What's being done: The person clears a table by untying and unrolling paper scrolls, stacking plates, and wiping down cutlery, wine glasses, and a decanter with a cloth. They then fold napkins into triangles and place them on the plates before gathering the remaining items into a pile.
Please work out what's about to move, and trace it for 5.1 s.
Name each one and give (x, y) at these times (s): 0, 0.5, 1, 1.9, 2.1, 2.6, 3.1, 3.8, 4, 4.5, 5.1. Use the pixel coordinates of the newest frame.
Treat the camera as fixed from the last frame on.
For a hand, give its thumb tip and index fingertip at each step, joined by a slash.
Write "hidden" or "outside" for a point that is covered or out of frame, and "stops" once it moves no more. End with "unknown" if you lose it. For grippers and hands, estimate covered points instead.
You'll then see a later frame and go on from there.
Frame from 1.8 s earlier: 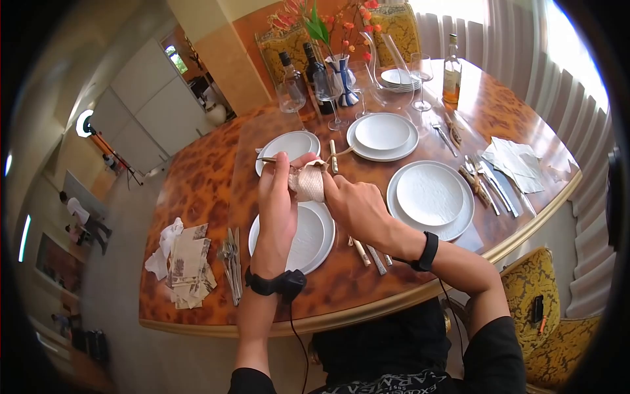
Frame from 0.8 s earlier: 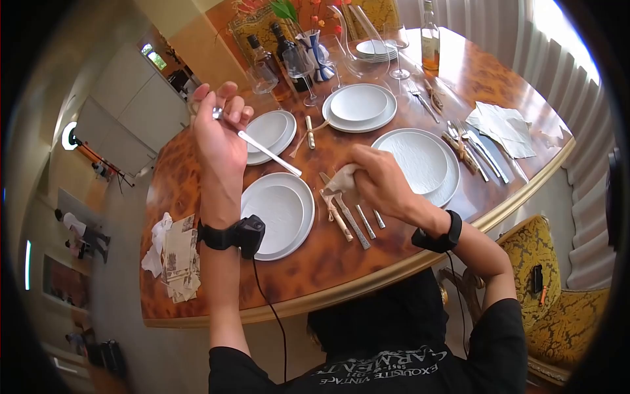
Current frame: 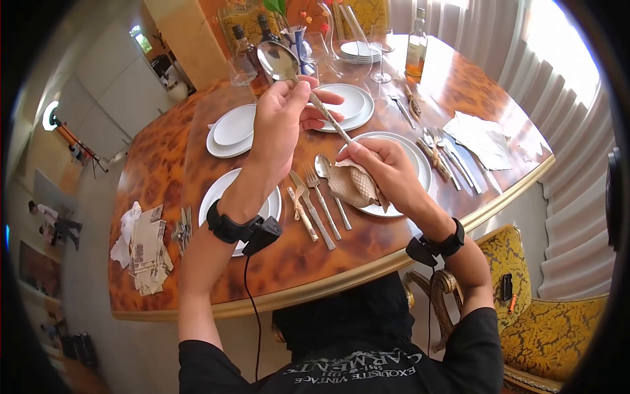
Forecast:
beige textured cloth: (354, 184) (378, 115) (408, 117) (410, 129) (411, 129) (358, 227) (354, 247) (256, 78) (271, 84) (322, 64) (274, 96)
silver spoon: (309, 96) (333, 60) (388, 99) (384, 101) stops
table knife with textured handle: hidden hidden hidden hidden hidden hidden hidden hidden (268, 115) (271, 93) (247, 118)
left hand: (303, 78)/(317, 83) (248, 131)/(262, 133) (163, 234)/(169, 238) (179, 256)/(175, 260) (192, 253)/(184, 253) (191, 246)/(186, 248) (188, 244)/(183, 249) (280, 109)/(288, 114) (283, 114)/(286, 118) (272, 112)/(282, 118) (250, 112)/(260, 114)
right hand: (352, 145)/(341, 164) (366, 86)/(364, 101) (403, 106)/(399, 111) (400, 118)/(407, 118) (401, 112)/(410, 113) (343, 200)/(352, 205) (339, 220)/(346, 230) (266, 94)/(267, 87) (279, 87)/(285, 78) (331, 50)/(317, 51) (275, 77)/(276, 83)

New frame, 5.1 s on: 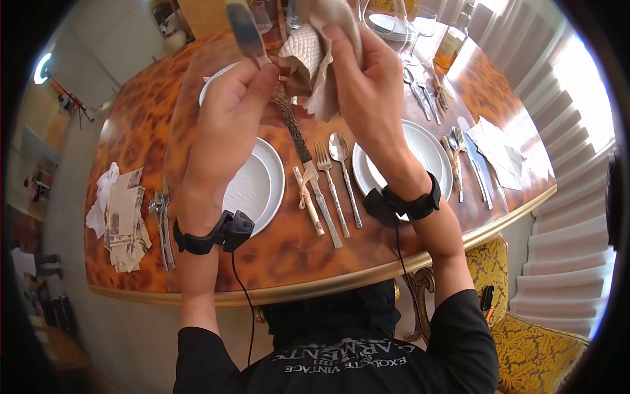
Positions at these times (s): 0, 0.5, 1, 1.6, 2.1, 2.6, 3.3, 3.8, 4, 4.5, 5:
beige textured cloth: (317, 57) (289, 73) (271, 138) (274, 97) (281, 129) (331, 38) (291, 154) (346, 194) (447, 104) (444, 129) (438, 131)
table knife with textured handle: (271, 81) (253, 52) (234, 86) (233, 63) (248, 62) (302, 93) (169, 79) (254, 57) (419, 17) (434, 93) (436, 95)
left hand: (277, 74)/(290, 77) (251, 59)/(257, 41) (216, 46)/(257, 33) (239, 58)/(268, 45) (254, 70)/(272, 58) (300, 93)/(325, 102) (140, 71)/(148, 60) (229, 58)/(249, 47) (246, 72)/(264, 49) (157, 80)/(187, 39) (142, 96)/(173, 57)
right hand: (328, 31)/(321, 40) (283, 91)/(297, 81) (260, 116)/(258, 127) (279, 115)/(281, 90) (289, 141)/(295, 119) (356, 39)/outside (296, 145)/(290, 141) (333, 121)/(341, 147) (450, 52)/(441, 72) (435, 107)/(432, 114) (425, 120)/(425, 122)

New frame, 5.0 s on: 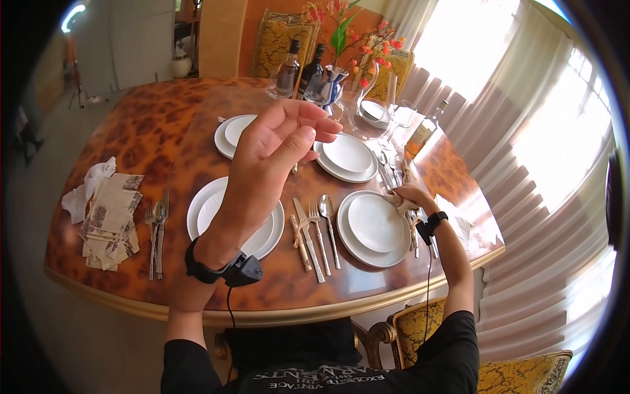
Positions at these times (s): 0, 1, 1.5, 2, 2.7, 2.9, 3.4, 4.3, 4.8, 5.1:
beige textured cloth: (402, 203) (301, 225) (318, 208) (316, 221) (317, 225) (320, 227) (332, 168) (374, 127) (362, 145) (350, 157)
silver table knife: (162, 231) (162, 231) (162, 231) (162, 231) (166, 232) (169, 230) (213, 192) (346, 149) (355, 140) (347, 140)
left hand: (311, 127)/(323, 116) (295, 224)/(306, 226) (165, 243)/(157, 240) (160, 237)/(153, 237) (159, 234)/(154, 237) (164, 235)/(156, 241) (201, 197)/(203, 210) (340, 168)/(335, 175) (332, 179)/(335, 177) (330, 186)/(345, 182)
right hand: (393, 193)/(392, 196) (307, 228)/(301, 205) (331, 213)/(322, 204) (329, 219)/(317, 208) (331, 225)/(316, 214) (332, 224)/(317, 214) (344, 180)/(341, 161) (384, 132)/(371, 134) (362, 137)/(356, 135) (349, 150)/(341, 145)

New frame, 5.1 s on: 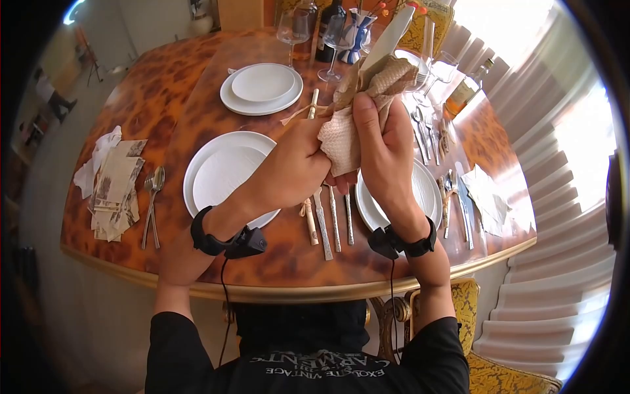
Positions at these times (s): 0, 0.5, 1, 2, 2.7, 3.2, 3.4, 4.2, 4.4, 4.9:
beige textured cloth: (362, 108) (348, 99) (326, 134) (321, 155) (320, 148) (301, 189) (308, 181) (351, 137) (340, 139) (341, 138)
silver table knife: (356, 84) (329, 83) (303, 95) (299, 111) (227, 109) (218, 89) (211, 89) (327, 101) (320, 109) (321, 110)
left hand: (334, 148)/(357, 144) (334, 102)/(324, 86) (299, 76)/(310, 87) (303, 86)/(321, 89) (192, 41)/(226, 39) (211, 46)/(243, 50) (188, 39)/(217, 41) (139, 50)/(169, 17) (137, 51)/(170, 20) (128, 48)/(162, 33)
right hand: (359, 98)/(350, 92) (338, 115)/(349, 105) (325, 130)/(326, 106) (307, 148)/(308, 142) (309, 128)/(299, 146) (273, 188)/(280, 185) (281, 179)/(298, 184) (342, 120)/(341, 128) (331, 124)/(330, 134) (329, 124)/(328, 131)

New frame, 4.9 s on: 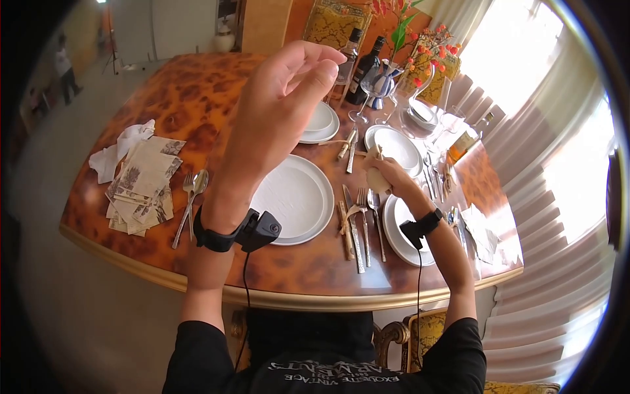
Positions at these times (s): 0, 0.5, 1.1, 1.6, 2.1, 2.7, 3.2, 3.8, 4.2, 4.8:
beige textured cloth: (377, 172) (391, 168) (379, 196) (382, 199) (394, 218) (397, 184) (426, 151) (420, 149) (426, 139) (407, 157)
silver spoon: (191, 204) (191, 204) (191, 204) (191, 204) (191, 204) (191, 204) (191, 204) (190, 203) (189, 193) (397, 118)
left hand: (337, 63)/(342, 63) (382, 158)/(369, 137) (384, 158)/(388, 160) (356, 169)/(357, 153) (388, 213)/(377, 204) (404, 228)/(410, 203) (197, 188)/(185, 188) (188, 219)/(180, 222) (186, 204)/(184, 209) (367, 167)/(358, 131)
right hand: (370, 160)/(365, 166) (408, 156)/(390, 146) (421, 171)/(394, 169) (427, 185)/(404, 184) (432, 174)/(411, 170) (414, 181)/(382, 176) (440, 139)/(427, 129) (468, 140)/(436, 121) (476, 141)/(441, 118) (412, 182)/(418, 142)

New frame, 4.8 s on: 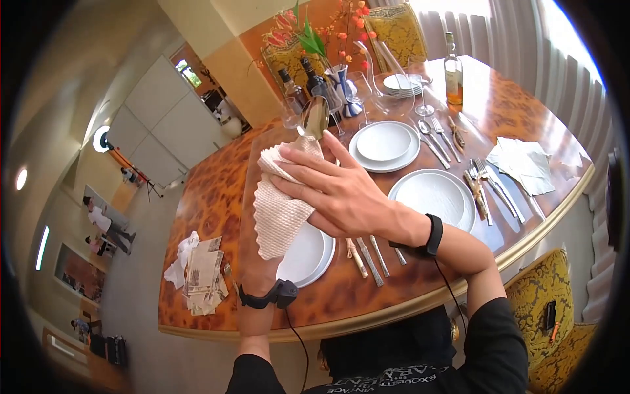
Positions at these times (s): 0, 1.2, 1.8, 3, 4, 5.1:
beige textured cloth: (283, 197) (294, 161) (330, 160) (320, 199) (330, 191) (367, 210)
silver spoon: (303, 148) (297, 150) (316, 138) (226, 186) (254, 180) hidden
left hand: (287, 212)/(270, 188) (302, 173)/(320, 183) (288, 184)/(305, 187) (216, 172)/(233, 168) (237, 171)/(258, 164) (156, 223)/(166, 203)
right hand: (318, 206)/(279, 181) (322, 148)/(300, 163) (330, 129)/(311, 137) (306, 204)/(308, 202) (310, 199)/(322, 197) (330, 175)/(331, 182)

